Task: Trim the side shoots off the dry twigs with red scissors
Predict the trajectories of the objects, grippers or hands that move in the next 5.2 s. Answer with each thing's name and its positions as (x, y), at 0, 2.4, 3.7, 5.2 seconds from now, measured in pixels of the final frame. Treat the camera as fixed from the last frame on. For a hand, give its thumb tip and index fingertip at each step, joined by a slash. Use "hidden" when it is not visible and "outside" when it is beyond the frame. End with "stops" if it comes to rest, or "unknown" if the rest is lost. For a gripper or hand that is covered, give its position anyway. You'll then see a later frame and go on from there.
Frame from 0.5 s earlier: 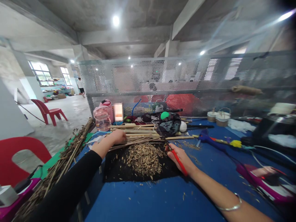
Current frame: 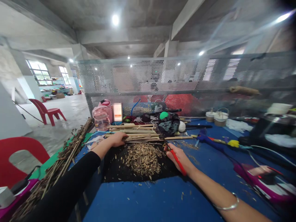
red-handled scissors: (175, 157) (178, 148) (177, 149) (168, 163)
thin dry twig: hidden (138, 134) (138, 124) (69, 195)
left hand: (123, 144)/(129, 138) (133, 139)/(133, 139) (135, 130)/(135, 131) (80, 198)/(72, 199)
right hand: (166, 152)/(166, 153) (172, 145)/(169, 148) (171, 145)/(169, 148) (161, 157)/(164, 157)

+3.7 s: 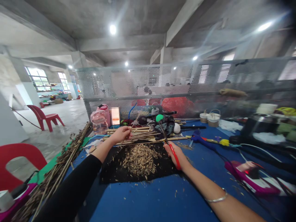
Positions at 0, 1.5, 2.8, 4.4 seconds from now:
red-handled scissors: (171, 149) (162, 162) (158, 175) (169, 170)
thin dry twig: (135, 126) (68, 197) (130, 175) (128, 151)
left hand: (131, 132)/(132, 133) (78, 199)/(71, 200) (127, 178)/(127, 170) (116, 148)/(117, 147)
right hand: (164, 145)/(164, 148) (155, 156)/(158, 157) (146, 169)/(149, 176) (155, 165)/(160, 163)

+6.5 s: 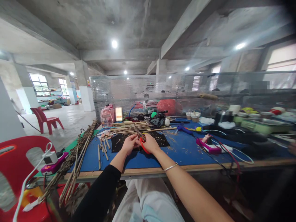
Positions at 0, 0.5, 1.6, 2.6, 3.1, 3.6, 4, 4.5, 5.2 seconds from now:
right hand: (137, 141)/(142, 137) (139, 144)/(144, 138) (139, 143)/(145, 143) (138, 142)/(145, 141) (138, 144)/(144, 141) (138, 143)/(145, 144) (137, 144)/(145, 140) (138, 143)/(145, 144) (137, 146)/(144, 141)

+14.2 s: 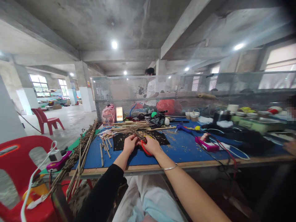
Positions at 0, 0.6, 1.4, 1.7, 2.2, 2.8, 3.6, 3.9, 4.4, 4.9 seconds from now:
thin dry twig: (138, 138) (137, 139) (137, 139) (137, 138) (137, 138) (136, 141) (140, 144) (132, 130) (134, 134) (136, 137)
left hand: (139, 137)/(139, 136) (138, 137)/(139, 137) (139, 137)/(139, 138) (138, 137)/(137, 136) (138, 137)/(138, 136) (133, 138)/(136, 138) (138, 147)/(139, 149) (132, 130)/(132, 133) (133, 132)/(134, 131) (138, 135)/(137, 134)
right hand: (138, 142)/(145, 141) (139, 143)/(145, 143) (139, 143)/(145, 143) (138, 144)/(145, 143) (138, 143)/(145, 141) (138, 144)/(145, 144) (142, 137)/(147, 141) (141, 139)/(146, 140) (139, 141)/(145, 140) (138, 144)/(144, 139)

